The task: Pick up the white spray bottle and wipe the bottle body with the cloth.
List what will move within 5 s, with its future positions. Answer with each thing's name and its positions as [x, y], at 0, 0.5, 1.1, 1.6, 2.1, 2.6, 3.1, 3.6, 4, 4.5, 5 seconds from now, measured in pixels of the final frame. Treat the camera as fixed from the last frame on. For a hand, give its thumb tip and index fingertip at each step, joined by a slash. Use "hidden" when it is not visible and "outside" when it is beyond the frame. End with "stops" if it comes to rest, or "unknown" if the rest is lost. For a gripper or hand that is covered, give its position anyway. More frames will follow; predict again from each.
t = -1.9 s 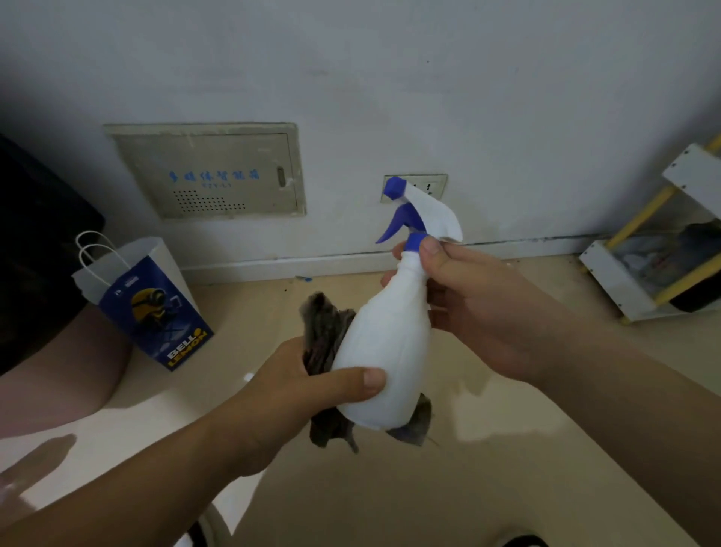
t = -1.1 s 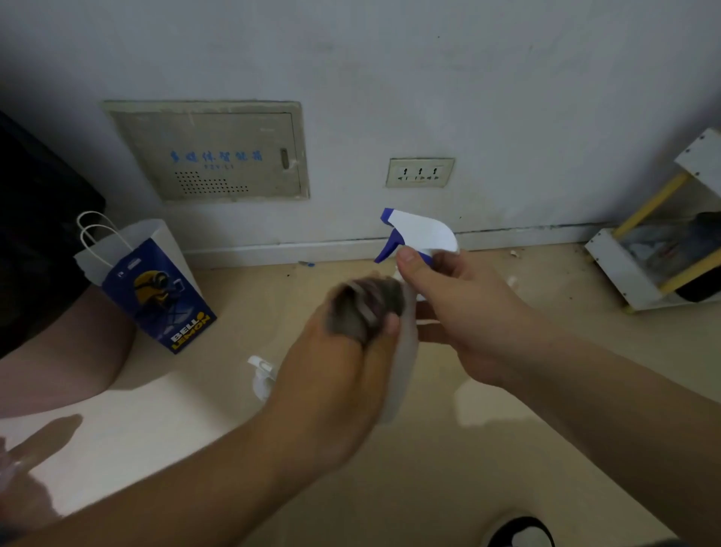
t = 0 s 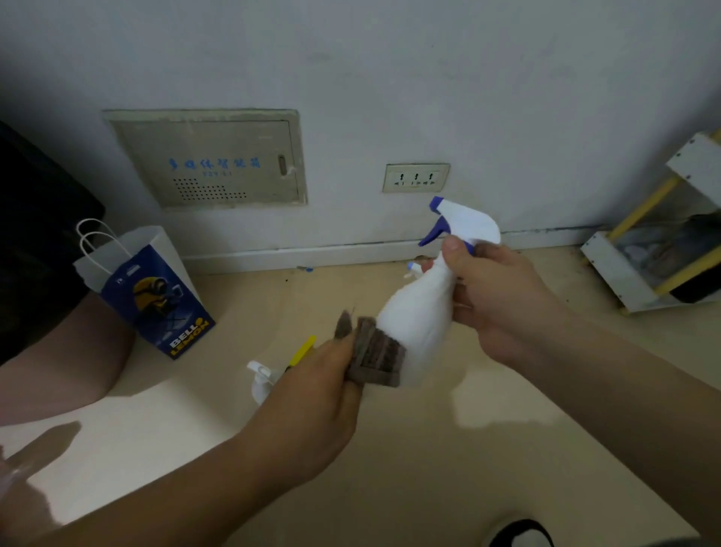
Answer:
white spray bottle with dark blue trigger: [419, 316] [405, 318] [389, 331] [395, 336] [389, 373] [395, 333] [404, 288] [390, 337] [374, 398] [366, 290] [416, 333]
gray-brown striped cloth: [374, 352] [359, 325] [349, 418] [324, 282] [386, 309] [346, 326] [399, 344] [362, 327] [374, 331] [362, 320] [360, 395]
left hand: [360, 367]/[389, 356] [404, 359]/[384, 317] [381, 384]/[390, 340] [347, 278]/[360, 271] [386, 307]/[393, 285] [348, 310]/[371, 330] [437, 381]/[407, 278] [376, 349]/[389, 316] [400, 332]/[398, 317] [398, 318]/[381, 310] [366, 375]/[349, 387]
right hand: [443, 241]/[439, 246] [430, 242]/[425, 251] [418, 244]/[381, 255] [400, 260]/[389, 263] [395, 259]/[379, 280] [413, 241]/[396, 261] [406, 260]/[393, 280] [396, 249]/[382, 273] [382, 269]/[376, 292] [366, 278]/[358, 282] [439, 267]/[430, 277]

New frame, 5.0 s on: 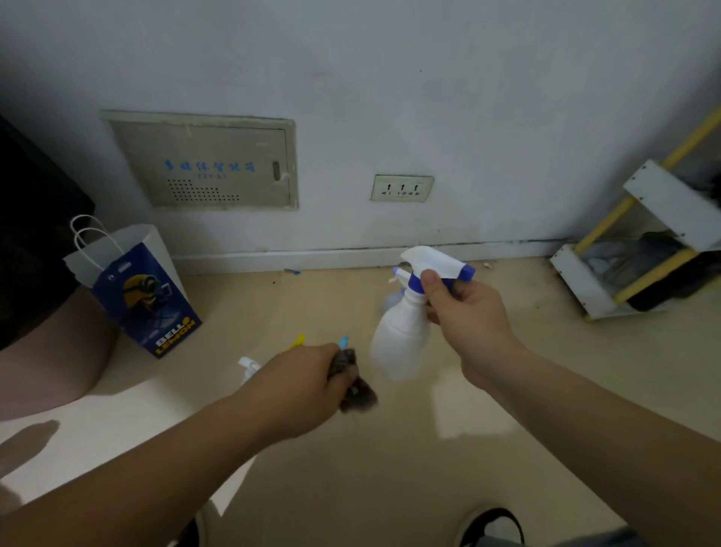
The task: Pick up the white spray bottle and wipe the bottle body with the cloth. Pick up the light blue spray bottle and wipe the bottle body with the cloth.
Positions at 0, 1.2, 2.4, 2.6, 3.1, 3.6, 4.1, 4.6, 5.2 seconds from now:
white spray bottle with dark blue trigger: [403, 329] [371, 373] stops
light blue spray bottle: [394, 295] [394, 295] [399, 289] [398, 280] [370, 244] [326, 433] [366, 336] [387, 259] [399, 262]
gray-brown striped cloth: [353, 383] [339, 322] [370, 298] [365, 293] [325, 256] [312, 307] [322, 307] [326, 300] [328, 289]
left hand: [358, 366]/[342, 377] [356, 309]/[353, 336] [374, 287]/[379, 298] [368, 283]/[375, 293] [319, 231]/[336, 245] [333, 291]/[355, 299] [346, 296]/[367, 298] [328, 293]/[358, 255] [329, 290]/[358, 254]
right hand: [425, 269]/[417, 278] [391, 379]/[396, 371] [397, 289]/[408, 286] [396, 270]/[407, 271] [383, 203]/[381, 208] [356, 296]/[345, 298] [360, 310]/[360, 280] [378, 302]/[375, 273] [389, 300]/[385, 280]

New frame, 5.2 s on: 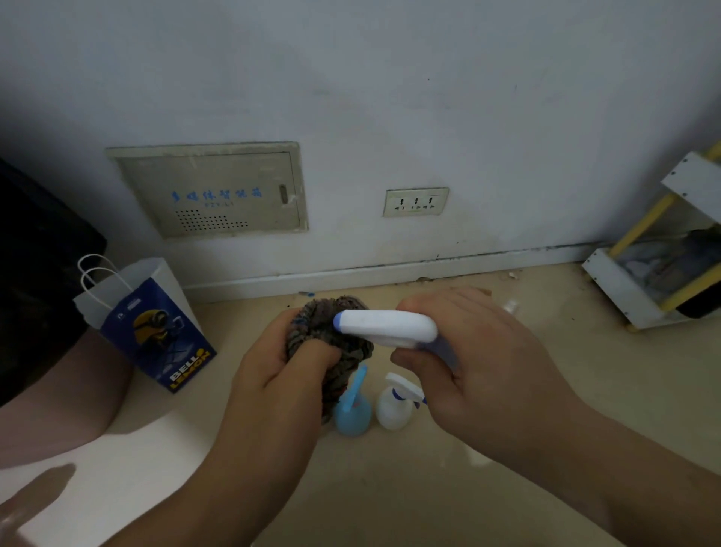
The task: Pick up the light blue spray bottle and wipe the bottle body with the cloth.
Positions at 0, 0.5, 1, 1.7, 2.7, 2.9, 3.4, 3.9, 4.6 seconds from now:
light blue spray bottle: [415, 334] [442, 442] [454, 474] [419, 505] [405, 463] [402, 455] [405, 468] [421, 433] [416, 365]
gray-brown striped cloth: [332, 342] [361, 308] [386, 346] [389, 354] [340, 313] [399, 324] [394, 328] [334, 332] [321, 339]
left hand: [334, 339]/[365, 300] [349, 355]/[378, 266] [373, 350]/[399, 325] [383, 370]/[381, 334] [330, 292]/[354, 297] [383, 354]/[391, 312] [372, 335]/[385, 329] [327, 325]/[339, 339] [310, 305]/[336, 325]
right hand: [406, 347]/[400, 321] [400, 359]/[389, 345] [390, 373]/[386, 377] [382, 382]/[377, 390] [363, 360]/[346, 358] [381, 351]/[364, 358] [370, 365]/[367, 378] [397, 352]/[379, 333] [402, 358]/[387, 334]

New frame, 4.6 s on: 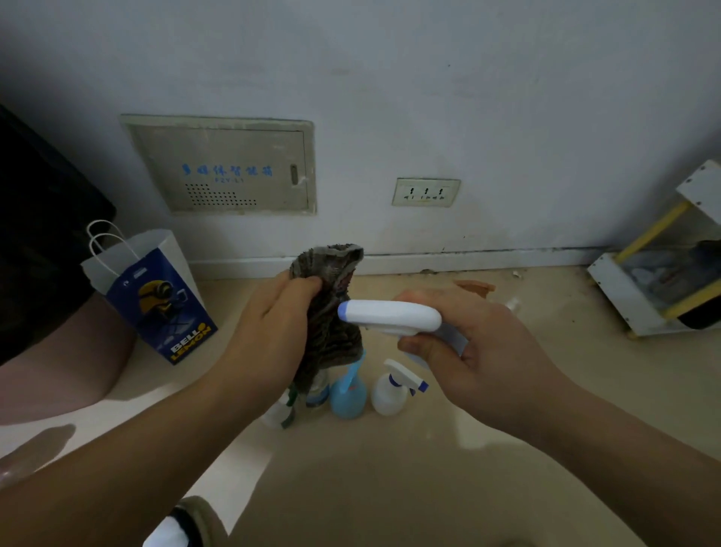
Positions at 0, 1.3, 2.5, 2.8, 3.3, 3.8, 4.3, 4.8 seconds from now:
light blue spray bottle: [426, 327] [435, 418] [420, 357] [415, 332] [415, 321] [423, 369] [402, 352] [361, 345]
gray-brown striped cloth: [327, 312] [357, 321] [292, 309] [339, 344] [355, 367] [391, 278] [355, 306] [308, 278]
left hand: [318, 279]/[342, 299] [341, 259]/[352, 297] [266, 243]/[311, 271] [318, 293]/[354, 312] [348, 305]/[370, 324] [386, 281]/[413, 298] [395, 294]/[399, 305] [321, 252]/[342, 286]
right hand: [405, 336]/[392, 312] [378, 358]/[404, 369] [405, 331]/[410, 321] [392, 336]/[414, 308] [391, 334]/[415, 305] [389, 330]/[407, 306] [362, 351]/[369, 314] [354, 380]/[360, 343]

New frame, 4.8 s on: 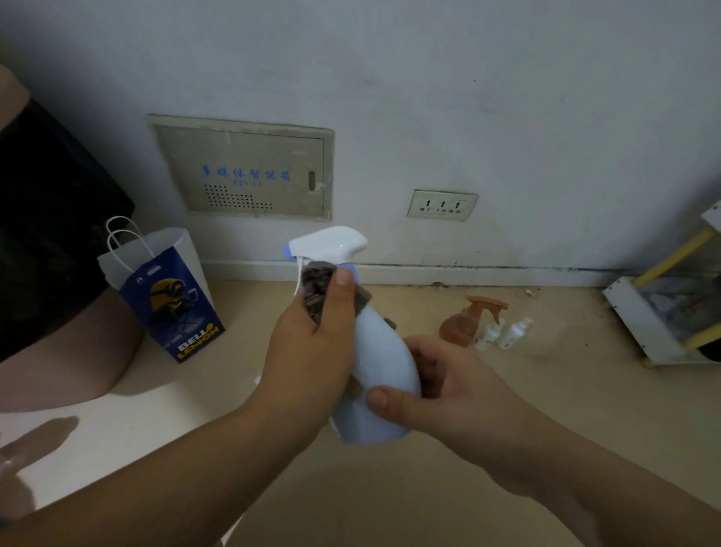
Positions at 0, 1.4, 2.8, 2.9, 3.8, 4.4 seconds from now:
light blue spray bottle: [375, 361] [388, 368] [399, 355] [415, 348] [415, 306] [431, 363]
gray-brown striped cloth: [324, 290] [356, 315] [377, 301] [381, 326] [402, 356] [395, 358]
left hand: [340, 264]/[358, 299] [350, 296]/[361, 299] [369, 280]/[384, 278] [384, 320]/[386, 298] [419, 359]/[386, 295] [386, 337]/[390, 313]
right hand: [367, 398]/[373, 359] [380, 375]/[381, 342] [413, 343]/[404, 321] [422, 339]/[409, 320] [414, 319]/[397, 322] [446, 305]/[433, 296]

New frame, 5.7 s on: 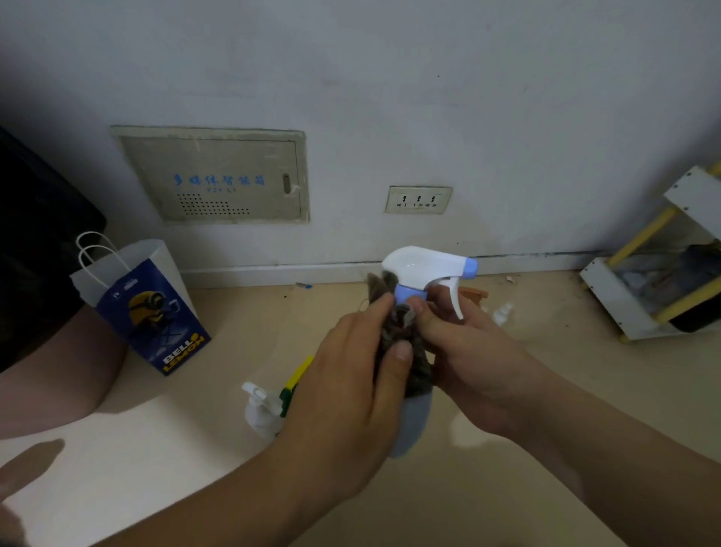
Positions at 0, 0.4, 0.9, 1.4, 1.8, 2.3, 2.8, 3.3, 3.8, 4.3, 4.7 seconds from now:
light blue spray bottle: [411, 299] [427, 300] [408, 337] [402, 327] [424, 332] [431, 324] [408, 328] [434, 316] [428, 315] [443, 316] [424, 351]
gray-brown striped cloth: [402, 338] [415, 341] [346, 411] [371, 403] [356, 387] [374, 384] [379, 398] [358, 388] [375, 380] [388, 281] [402, 300]
left hand: [401, 344]/[409, 299] [412, 365]/[422, 317] [354, 324]/[376, 345] [352, 313]/[369, 316] [349, 322]/[362, 338] [363, 325]/[381, 342] [370, 345]/[374, 328] [358, 349]/[368, 359] [365, 353]/[382, 330] [391, 312]/[400, 261] [393, 312]/[402, 275]
right hand: [408, 300]/[392, 293] [422, 286]/[414, 280] [443, 274]/[431, 267] [426, 279]/[408, 286] [454, 273]/[441, 289] [453, 283]/[446, 297] [421, 282]/[425, 281] [459, 270]/[450, 280] [436, 287]/[426, 298] [435, 290]/[419, 302] [414, 298]/[390, 315]

